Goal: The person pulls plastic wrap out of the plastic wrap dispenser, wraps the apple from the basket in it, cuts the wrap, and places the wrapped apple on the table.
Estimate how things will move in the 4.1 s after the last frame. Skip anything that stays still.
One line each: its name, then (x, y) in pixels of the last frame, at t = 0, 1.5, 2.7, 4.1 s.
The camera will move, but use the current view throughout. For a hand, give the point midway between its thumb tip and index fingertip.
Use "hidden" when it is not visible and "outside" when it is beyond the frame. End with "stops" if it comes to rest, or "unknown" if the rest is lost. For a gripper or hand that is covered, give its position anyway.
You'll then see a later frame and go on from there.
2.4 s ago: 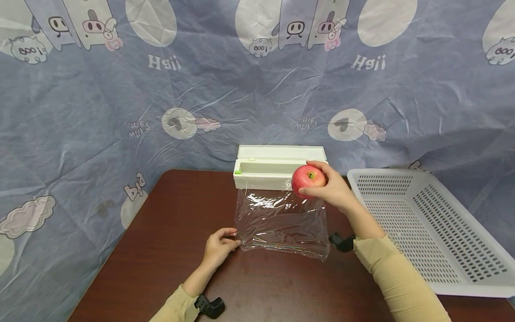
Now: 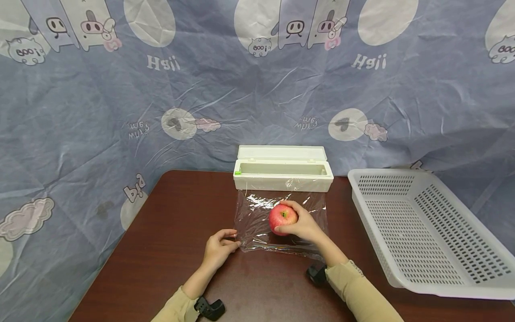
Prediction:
right hand: (284, 216) (283, 223) (286, 224) (293, 227)

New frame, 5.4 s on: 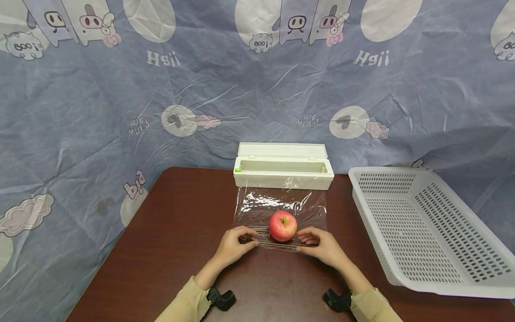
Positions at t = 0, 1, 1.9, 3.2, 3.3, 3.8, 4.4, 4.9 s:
left hand: (263, 239) (265, 244) (265, 241) (275, 223) (275, 223) (276, 221) (276, 220) (280, 227)
right hand: (303, 243) (305, 249) (306, 244) (303, 230) (303, 228) (301, 226) stops

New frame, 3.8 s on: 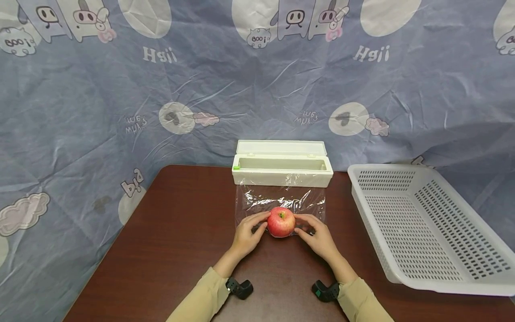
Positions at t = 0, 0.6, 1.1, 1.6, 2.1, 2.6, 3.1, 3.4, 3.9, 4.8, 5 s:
left hand: (275, 219) (275, 218) (279, 225) (279, 223) (279, 222) (280, 224) (280, 221) (280, 219) (280, 216) (279, 209) (278, 208)
right hand: (300, 224) (299, 222) (299, 222) (299, 221) (297, 224) (296, 223) (296, 223) (297, 221) (298, 217) (299, 210) (300, 209)

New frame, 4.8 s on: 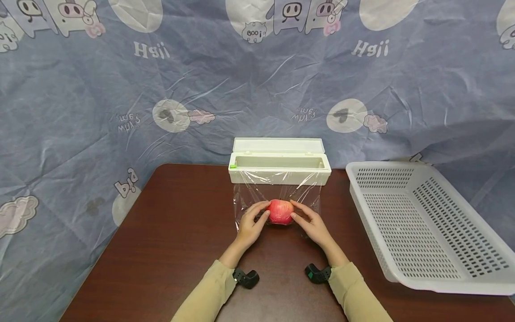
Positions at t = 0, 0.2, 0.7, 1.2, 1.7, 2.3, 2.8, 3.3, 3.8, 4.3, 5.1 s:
red apple: (280, 212) (280, 211) (280, 210) (280, 209) (280, 208) (280, 207) (281, 206) (282, 204) stops
left hand: (276, 208) (275, 208) (274, 211) (278, 213) (279, 213) (278, 208) (280, 205) (281, 202) (280, 201) (281, 200) (287, 202)

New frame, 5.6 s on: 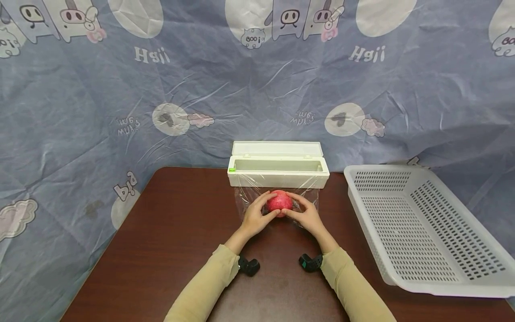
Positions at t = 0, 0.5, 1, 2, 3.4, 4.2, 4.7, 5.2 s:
right hand: (290, 202) (290, 202) (292, 202) (295, 202) (298, 198) stops

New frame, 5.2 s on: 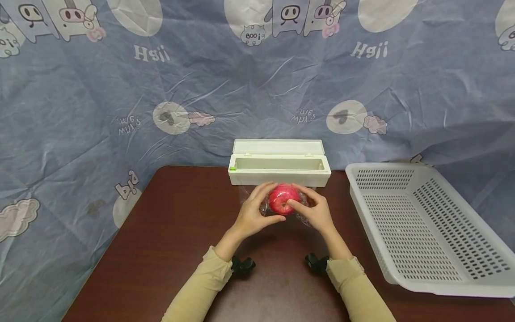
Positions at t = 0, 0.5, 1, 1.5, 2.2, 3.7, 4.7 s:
red apple: (283, 199) (283, 199) (282, 198) (281, 196) (282, 195) (282, 192) (283, 189)
left hand: (287, 202) (288, 202) (287, 199) (285, 196) (286, 195) (283, 192) (285, 189)

